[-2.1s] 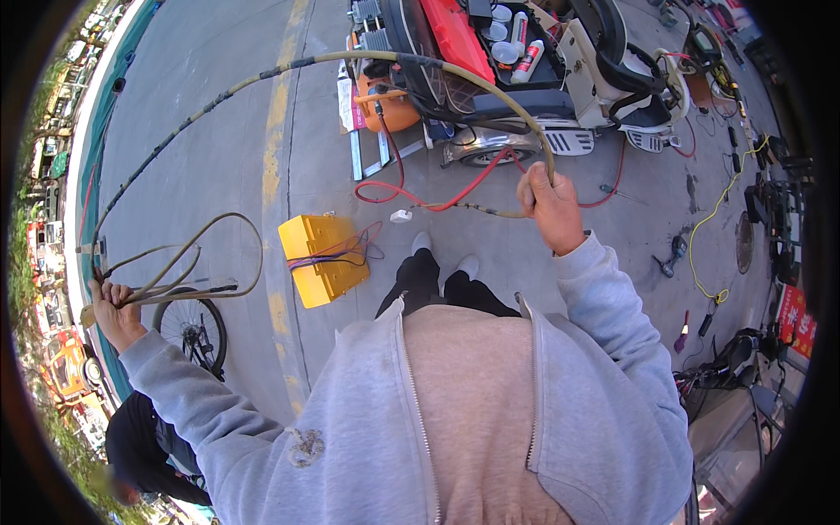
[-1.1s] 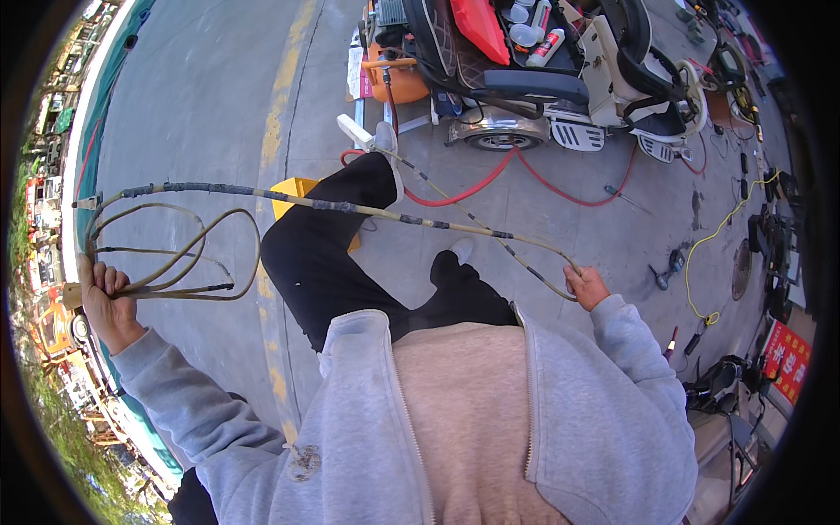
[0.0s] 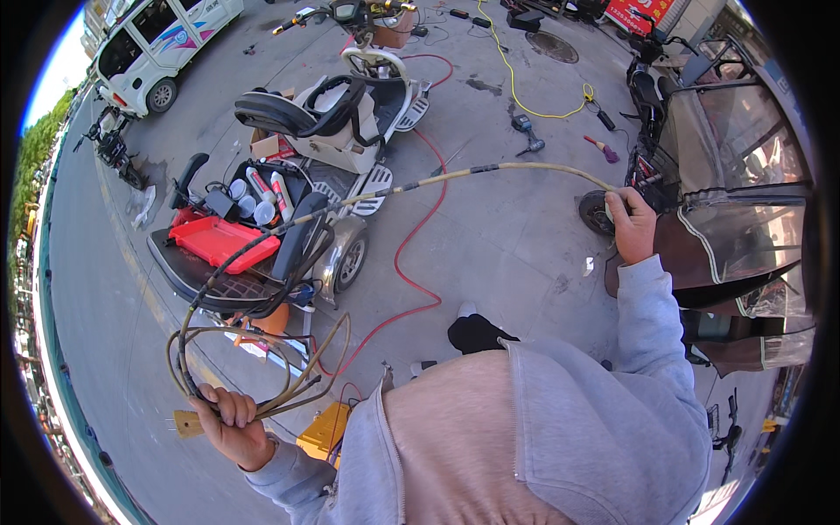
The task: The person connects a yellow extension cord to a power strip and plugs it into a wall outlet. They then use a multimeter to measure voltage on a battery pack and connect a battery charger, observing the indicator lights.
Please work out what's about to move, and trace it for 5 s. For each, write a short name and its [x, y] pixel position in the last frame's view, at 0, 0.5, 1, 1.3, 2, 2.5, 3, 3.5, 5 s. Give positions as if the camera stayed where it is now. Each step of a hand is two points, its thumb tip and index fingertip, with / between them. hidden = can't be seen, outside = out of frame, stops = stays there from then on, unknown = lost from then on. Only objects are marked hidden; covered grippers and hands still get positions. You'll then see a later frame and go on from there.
tan-yellow taped extension cord: [295, 220] [469, 72] [504, 3] outside outside outside outside outside outside
left hand: [188, 399]/[210, 399] [383, 102]/[403, 114] [471, 8]/[479, 19] outside outside outside outside outside outside
right hand: [608, 196]/[609, 202] [628, 196]/[622, 205] [627, 104]/[622, 108] [629, 49]/[623, 53] outside outside outside outside outside

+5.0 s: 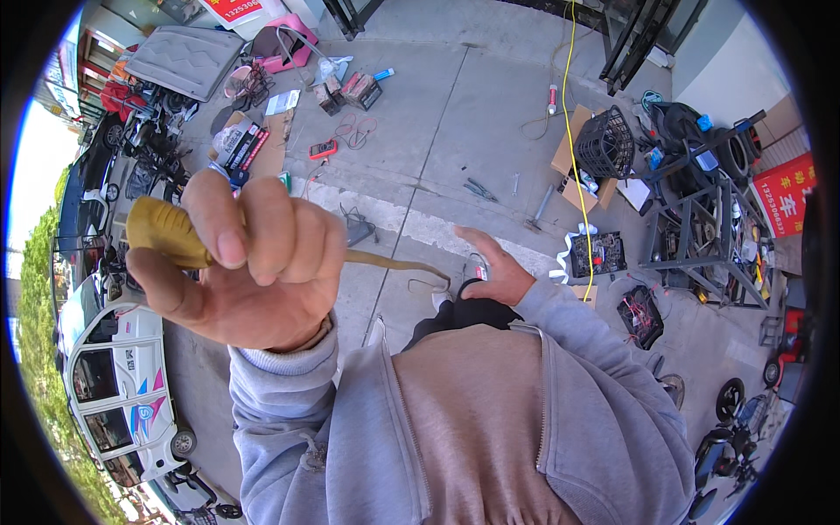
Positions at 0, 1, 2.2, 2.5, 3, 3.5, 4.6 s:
tan-yellow taped extension cord: [262, 245] [430, 28] outside outside outside [581, 6] [578, 7]
left hand: [132, 266]/[223, 261] outside/[436, 1] outside outside outside outside outside
right hand: [471, 292]/[469, 245] [457, 60]/[460, 63] outside outside outside [580, 5]/[582, 7] [576, 5]/[579, 8]

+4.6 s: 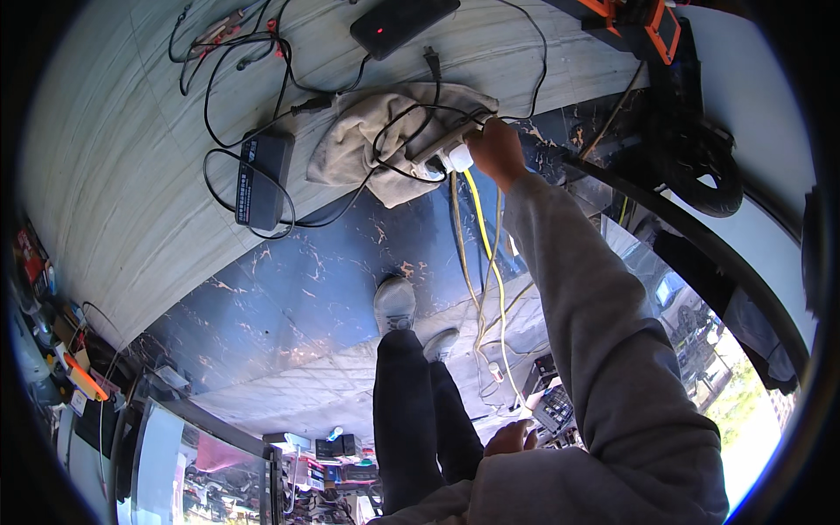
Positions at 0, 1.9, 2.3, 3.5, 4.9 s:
tan-yellow taped extension cord: [480, 131] [458, 199] stops
right hand: [469, 133]/[482, 137] outside outside [246, 455]/[237, 444] [365, 483]/[360, 479]

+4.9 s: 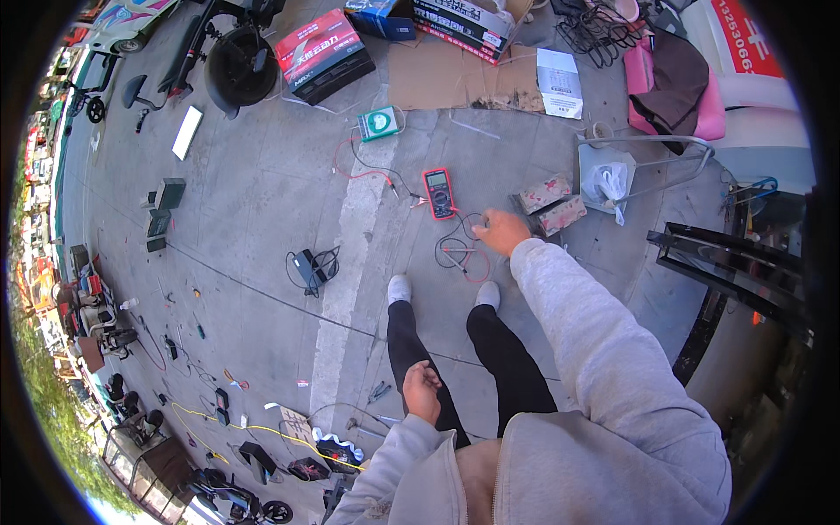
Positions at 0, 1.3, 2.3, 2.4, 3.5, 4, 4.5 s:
red multimeter: [438, 193] [411, 269] [703, 418] [713, 423] [753, 440] [758, 432] [752, 421]
red and black test probes with leads: [459, 249] hidden hidden hidden hidden hidden [742, 442]
left hand: [418, 367]/[426, 363] [356, 303]/[433, 276] unknown
right hand: [476, 230]/[487, 222] [414, 365]/[473, 297] unknown

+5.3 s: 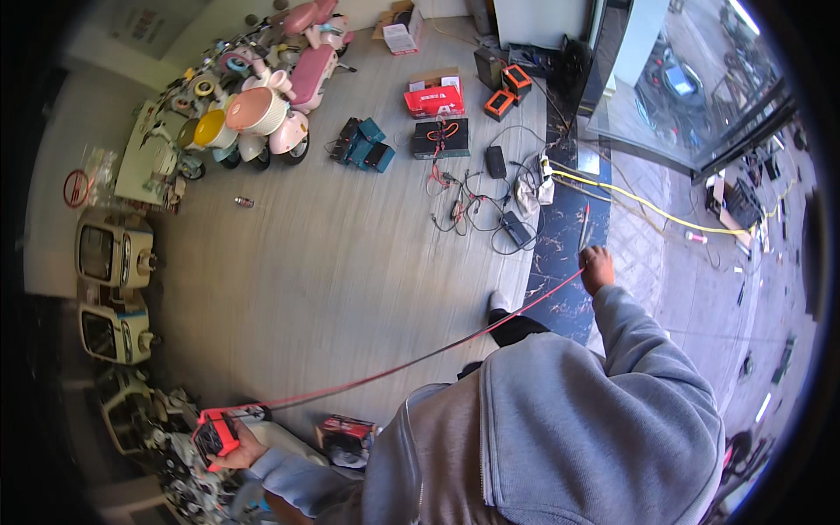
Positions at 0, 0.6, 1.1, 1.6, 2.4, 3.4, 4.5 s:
red multimeter: [217, 437] [274, 196] [397, 192] [412, 185] [414, 177] stops
red and black test probes with leads: [584, 243] [509, 230] [450, 187] [450, 184] [453, 189] [452, 165] [451, 142]
left hand: [205, 454]/[196, 428] [264, 202]/[276, 197] [394, 193]/[394, 193] [407, 183]/[406, 182] [449, 176]/[450, 185] [444, 172]/[440, 182] [445, 200]/[448, 205]
right hand: [582, 258]/[582, 256] [520, 195]/[512, 215] [450, 192]/[453, 195] [451, 187]/[455, 184] [447, 186]/[450, 184] [464, 143]/[459, 148] [446, 140]/[448, 142]

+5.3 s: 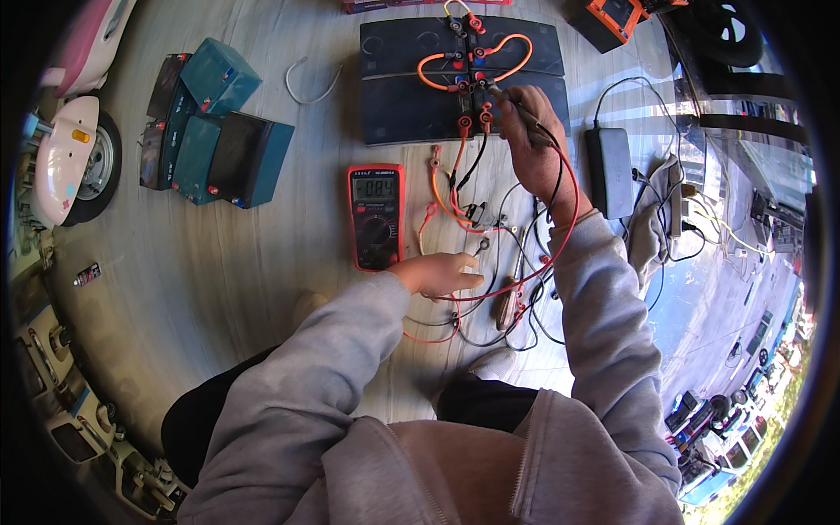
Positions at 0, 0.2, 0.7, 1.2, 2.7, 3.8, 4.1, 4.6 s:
red and black test probes with leads: [522, 115] [522, 117] [517, 116] [488, 219] [512, 259] [583, 151] [562, 130] [533, 118]
battery cable connector: [479, 217] [479, 217] [479, 217] [474, 217] [497, 246] [484, 233] stops
left hand: [481, 283]/[470, 268] [484, 284]/[474, 269] [484, 265]/[479, 260] [466, 214]/[470, 212] [496, 219]/[499, 232] [393, 404]/[390, 379] [117, 400]/[142, 401] [122, 381]/[152, 395]
right hand: [504, 107]/[502, 101] [501, 105]/[498, 98] [498, 101]/[496, 97] [489, 219]/[489, 206] [505, 265]/[510, 255] [567, 115]/[569, 114] [542, 100]/[537, 108] [532, 94]/[514, 99]

